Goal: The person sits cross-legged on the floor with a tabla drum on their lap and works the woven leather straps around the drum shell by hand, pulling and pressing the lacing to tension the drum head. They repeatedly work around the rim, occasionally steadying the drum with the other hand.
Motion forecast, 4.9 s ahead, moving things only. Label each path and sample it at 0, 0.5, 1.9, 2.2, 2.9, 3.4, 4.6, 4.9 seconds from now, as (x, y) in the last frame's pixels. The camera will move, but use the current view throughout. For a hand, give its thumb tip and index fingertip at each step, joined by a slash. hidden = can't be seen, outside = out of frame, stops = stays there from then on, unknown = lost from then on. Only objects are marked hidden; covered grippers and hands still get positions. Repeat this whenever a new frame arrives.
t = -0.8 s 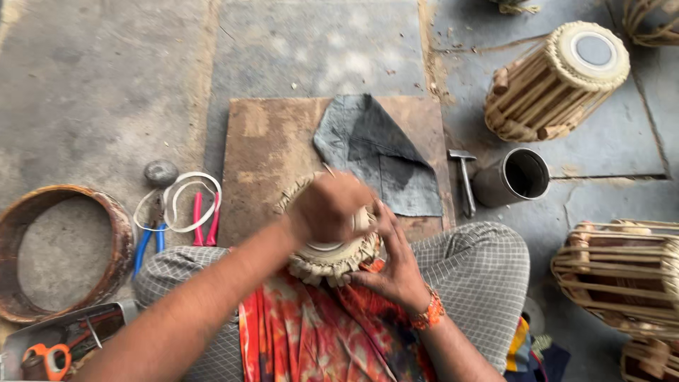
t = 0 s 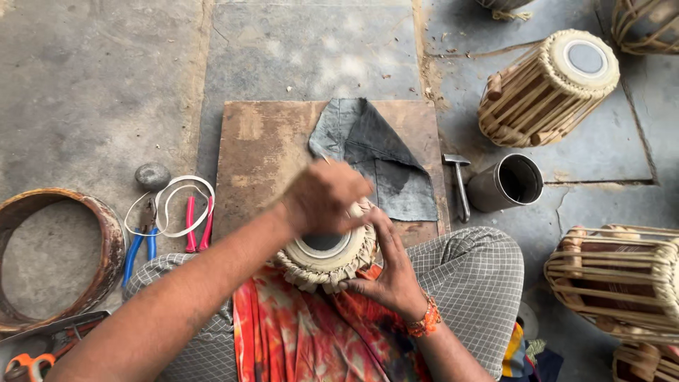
small tabla drum with woven leather rim: (324, 240) (321, 234) (327, 238) (327, 237) (325, 232) (328, 220) (344, 240) (343, 235)
left hand: (384, 233)/(367, 210) (375, 222)/(367, 208) (382, 220)/(372, 206) (378, 221)/(368, 205) (356, 229)/(340, 211) (399, 254)/(380, 235) (171, 209)/(256, 196) (342, 147)/(355, 143)
right hand: (343, 282)/(370, 215) (342, 279)/(372, 213) (351, 281)/(380, 216) (348, 279)/(375, 212) (347, 276)/(379, 204) (359, 259)/(371, 210) (323, 202)/(329, 183) (315, 207)/(344, 208)

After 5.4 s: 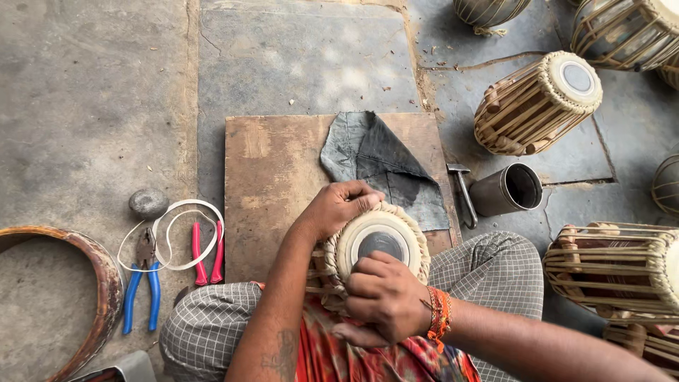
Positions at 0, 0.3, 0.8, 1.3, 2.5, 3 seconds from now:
left hand: (375, 201)/(378, 202) (361, 191)/(355, 198) (370, 197)/(374, 189) (369, 196)/(361, 196) (354, 194)/(333, 180) (367, 198)/(366, 190)
right hand: (343, 317)/(368, 301) (343, 316)/(371, 297) (348, 254)/(375, 243) (351, 313)/(377, 295) (346, 272)/(372, 263) (357, 250)/(371, 244)

